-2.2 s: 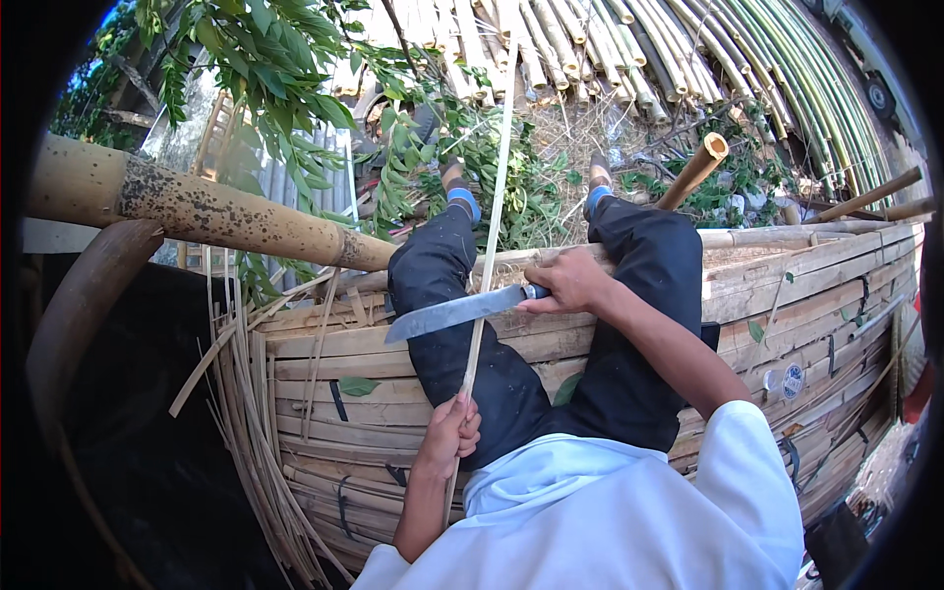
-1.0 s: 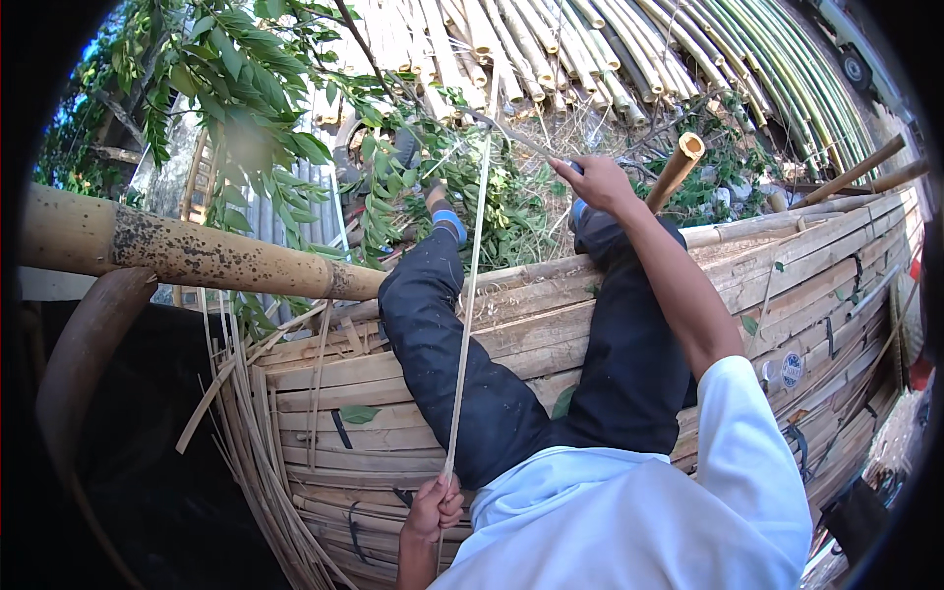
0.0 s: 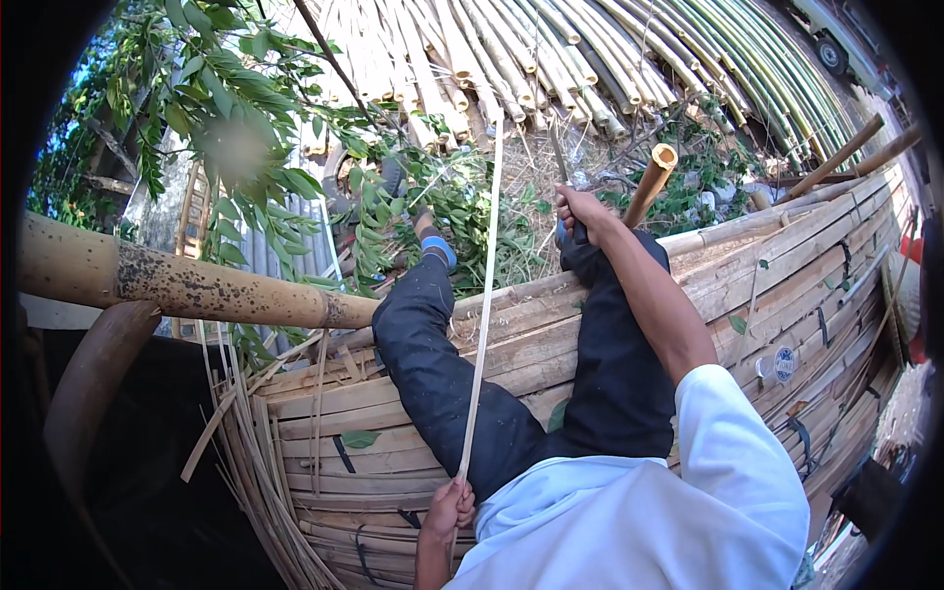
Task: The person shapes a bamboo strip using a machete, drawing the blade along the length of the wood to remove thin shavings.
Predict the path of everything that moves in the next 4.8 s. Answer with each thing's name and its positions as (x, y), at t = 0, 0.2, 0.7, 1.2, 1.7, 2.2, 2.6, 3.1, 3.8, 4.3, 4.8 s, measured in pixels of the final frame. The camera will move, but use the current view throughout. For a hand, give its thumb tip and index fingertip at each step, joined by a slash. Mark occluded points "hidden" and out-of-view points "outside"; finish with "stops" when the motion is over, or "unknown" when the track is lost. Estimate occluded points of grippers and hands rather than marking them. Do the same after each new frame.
machete with black handle: (562, 170) (568, 169) (494, 238) (445, 388) (448, 394) (451, 341) (480, 246) (451, 299) (462, 268) (461, 264) (510, 223)
long pale bamboo strip: (485, 317) (479, 306) (466, 314) (454, 327) (463, 328) (459, 329) (479, 317) (467, 329) (479, 311) (478, 308) (509, 317)
left hand: (459, 473)/(467, 494) (455, 453)/(465, 472) (453, 425)/(468, 447) (447, 396)/(458, 424) (455, 389)/(467, 418) (452, 401)/(467, 431) (465, 396)/(483, 413) (463, 380)/(477, 398) (469, 365)/(483, 384) (470, 354)/(488, 377) (496, 362)/(511, 379)
right hand: (558, 179)/(562, 200) (554, 187)/(560, 197) (508, 255)/(523, 247) (496, 381)/(503, 355) (492, 388)/(510, 361) (494, 344)/(519, 328) (511, 262)/(511, 280) (500, 300)/(506, 305) (502, 298)/(509, 305) (501, 284)/(509, 300) (505, 267)/(520, 278)

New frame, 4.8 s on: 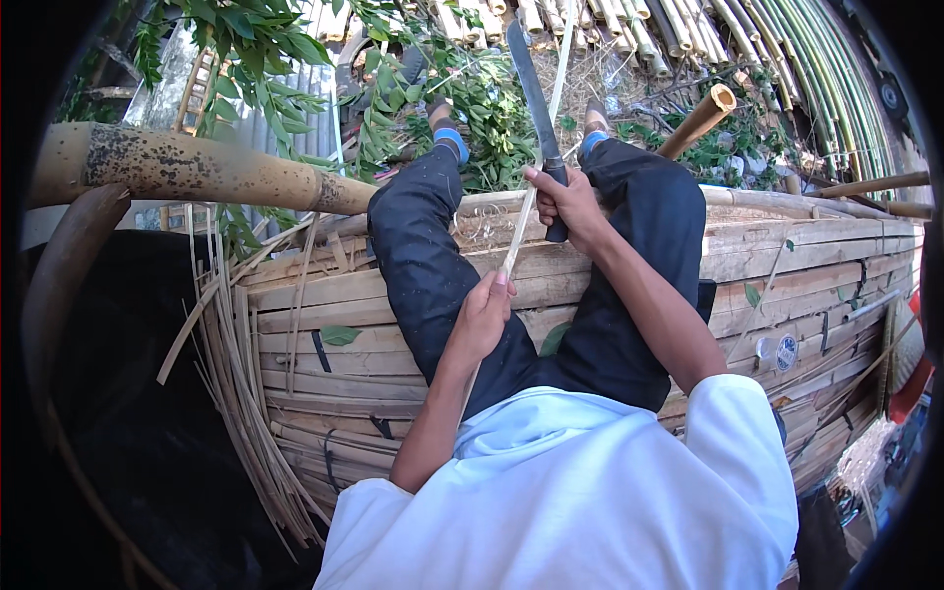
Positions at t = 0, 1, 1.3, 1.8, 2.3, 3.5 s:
machete with black handle: (541, 121) (487, 154) (490, 161) (480, 171) (465, 202) (531, 130)
long pale bamboo strip: (522, 221) (489, 205) (493, 210) (489, 214) (478, 220) (515, 199)
left hand: (501, 268)/(513, 290) (440, 305)/(451, 332) (444, 302)/(454, 334) (444, 299)/(457, 335) (443, 295)/(459, 329) (469, 303)/(467, 319)
right hand: (528, 167)/(541, 181) (524, 175)/(529, 196) (525, 180)/(527, 200) (521, 185)/(527, 203) (512, 207)/(520, 220) (556, 155)/(555, 182)

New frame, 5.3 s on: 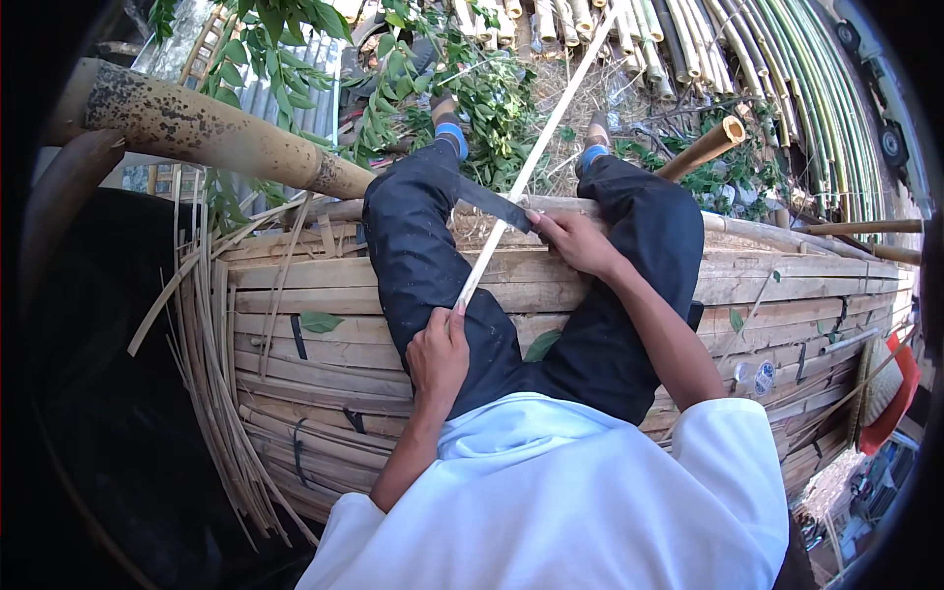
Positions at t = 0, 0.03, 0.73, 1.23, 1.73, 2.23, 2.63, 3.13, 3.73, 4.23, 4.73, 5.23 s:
machete with black handle: (490, 202) (490, 203) (463, 239) (488, 200) (476, 216) (492, 186) (562, 117) (609, 113) (502, 179) (438, 255) (452, 228) (522, 130)
long pale bamboo strip: (516, 192) (517, 189) (516, 190) (522, 184) (515, 187) (524, 173) (525, 192) (527, 206) (522, 176) (499, 174) (486, 180) (481, 207)
left hand: (461, 300)/(454, 315) (460, 299)/(454, 315) (464, 308)/(457, 319) (464, 311)/(459, 321) (461, 309)/(456, 321) (459, 317)/(454, 326) (444, 345)/(439, 352) (433, 364)/(426, 369) (479, 262)/(478, 280) (465, 261)/(466, 268) (449, 271)/(447, 288) (428, 335)/(431, 353)
right hand: (545, 195)/(550, 223) (536, 205)/(547, 231) (522, 254)/(532, 237) (545, 225)/(555, 221) (536, 233)/(544, 229) (550, 209)/(560, 210) (583, 158)/(596, 168) (570, 142)/(578, 157) (507, 218)/(522, 218) (482, 269)/(519, 248) (490, 242)/(528, 228) (541, 156)/(570, 181)

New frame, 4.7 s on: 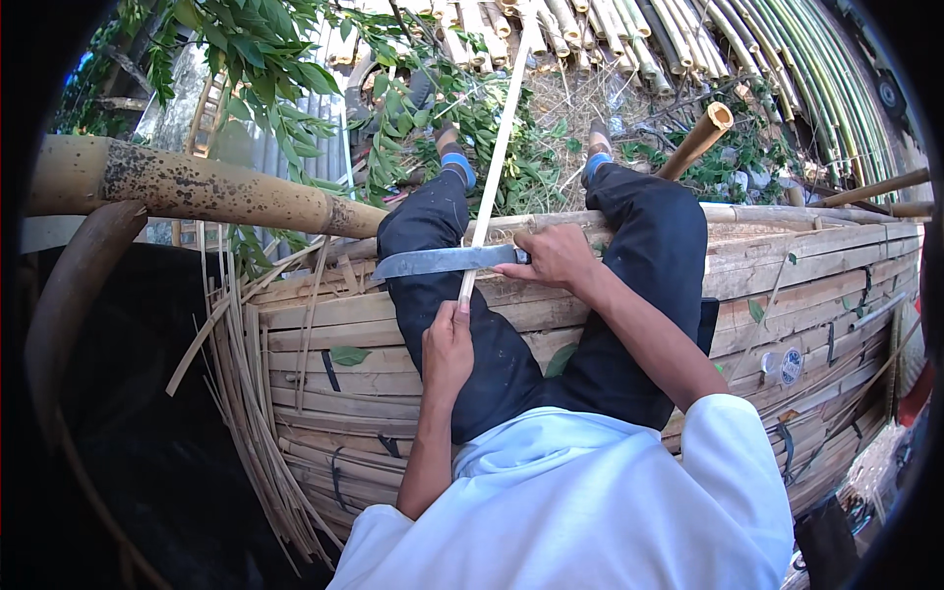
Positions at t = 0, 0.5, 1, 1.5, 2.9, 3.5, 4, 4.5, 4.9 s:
machete with black handle: (460, 258) (514, 155) (521, 148) (528, 132) (541, 143) (515, 129) (446, 277) (462, 271) (509, 167)
long pale bamboo strip: (485, 209) (485, 235) (485, 247) (490, 248) (504, 243) (496, 237) (487, 230) (489, 239) (486, 238)
left hand: (461, 300)/(462, 315) (447, 361)/(453, 378) (444, 387)/(447, 402) (441, 395)/(449, 410) (458, 372)/(460, 387) (455, 368)/(460, 380) (449, 346)/(448, 354) (448, 360)/(445, 369) (447, 366)/(445, 374)
right hand: (498, 267)/(534, 249) (535, 177)/(569, 197) (544, 168)/(573, 186) (534, 180)/(564, 183) (519, 188)/(528, 203) (543, 168)/(547, 177) (489, 287)/(520, 272) (500, 275)/(530, 260) (536, 188)/(566, 206)

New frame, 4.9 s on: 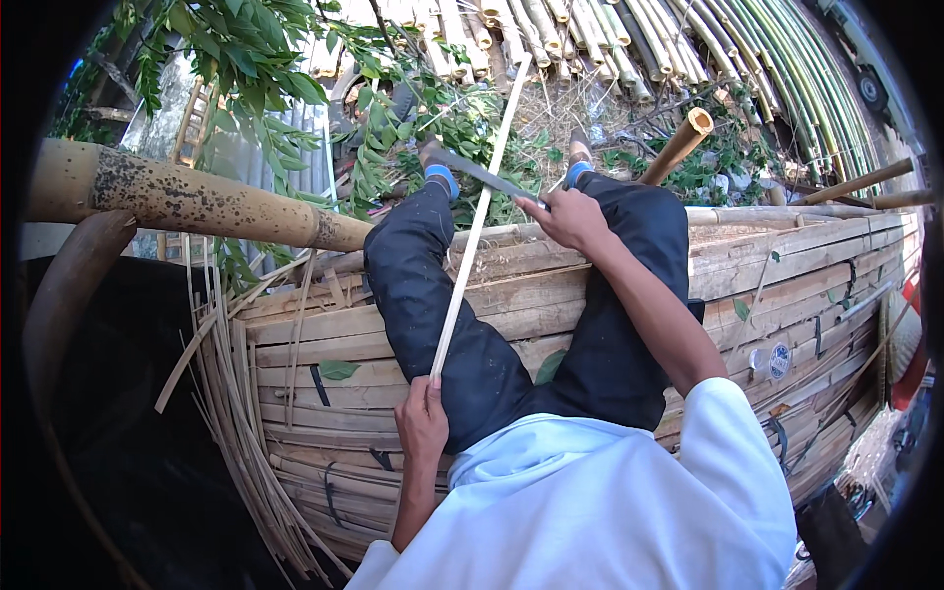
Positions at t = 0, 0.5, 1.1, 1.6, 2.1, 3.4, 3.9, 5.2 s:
machete with black handle: (491, 180) (552, 139) (508, 187) (468, 265) (479, 233) (499, 195) (482, 224) (479, 128)
long pale bamboo strip: (470, 251) (490, 251) (486, 279) (485, 293) (486, 281) (492, 275) (488, 274) (409, 287)
left hand: (436, 378)/(435, 386) (446, 395)/(445, 403) (469, 355)/(473, 366) (471, 343)/(470, 364) (470, 341)/(469, 360) (469, 343)/(471, 366) (468, 341)/(471, 366) (411, 372)/(426, 393)
right hand: (518, 199)/(548, 217) (555, 147)/(567, 179) (493, 242)/(506, 263) (511, 279)/(543, 268) (516, 254)/(552, 251) (526, 217)/(559, 227) (518, 237)/(551, 240) (500, 149)/(525, 178)

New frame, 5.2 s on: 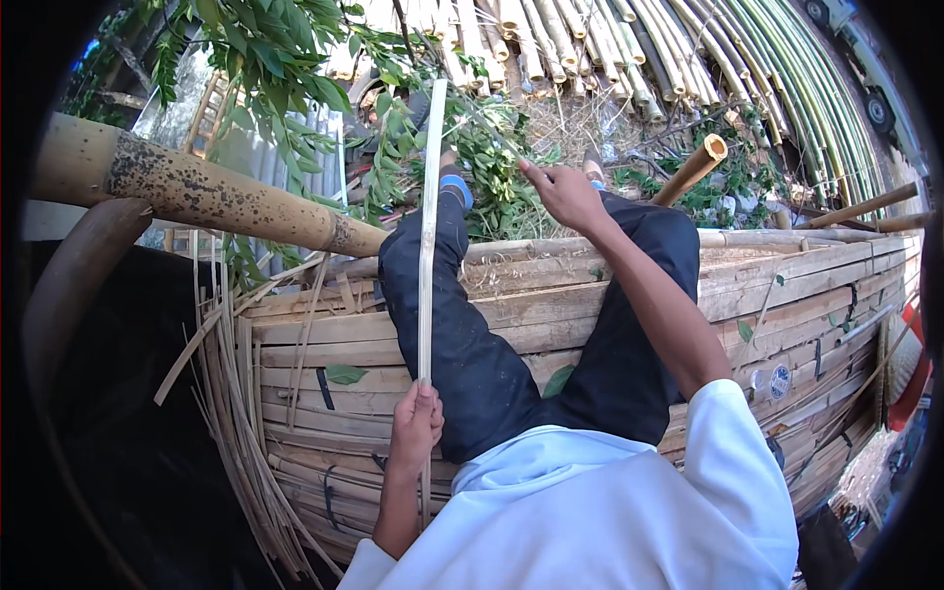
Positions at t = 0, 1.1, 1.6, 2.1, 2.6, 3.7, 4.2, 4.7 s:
machete with black handle: (501, 140) (492, 244) (474, 273) (479, 268) (487, 266) (467, 243) stops
long pale bamboo strip: (425, 295) (484, 302) (480, 303) (482, 305) (482, 306) (471, 298) (479, 301) (469, 303)
left hand: (423, 380)/(436, 401) (466, 379)/(463, 396) stops
right hand: (521, 163)/(543, 193) (548, 266)/(554, 258) (540, 272)/(545, 264) (542, 276)/(550, 271) (547, 266)/(553, 258) (519, 270)/(527, 264) (520, 268)/(528, 257) (528, 248)/(539, 242)

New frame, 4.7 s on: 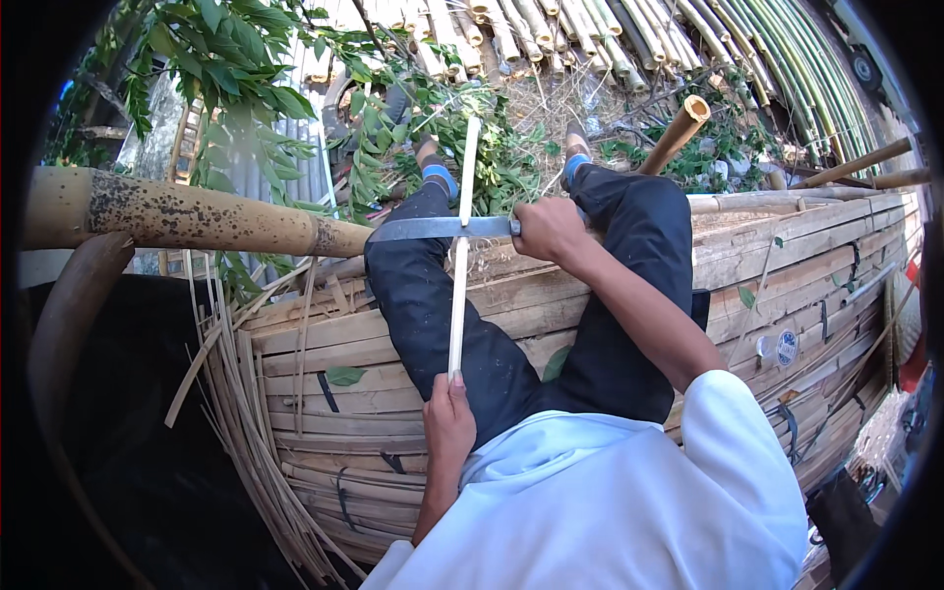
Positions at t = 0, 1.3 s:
machete with black handle: (457, 227) (480, 169)
long pale bamboo strip: (459, 292) (448, 325)
left hand: (458, 369)/(460, 385) (437, 427)/(443, 437)
right hand: (514, 230)/(525, 223) (545, 160)/(549, 153)

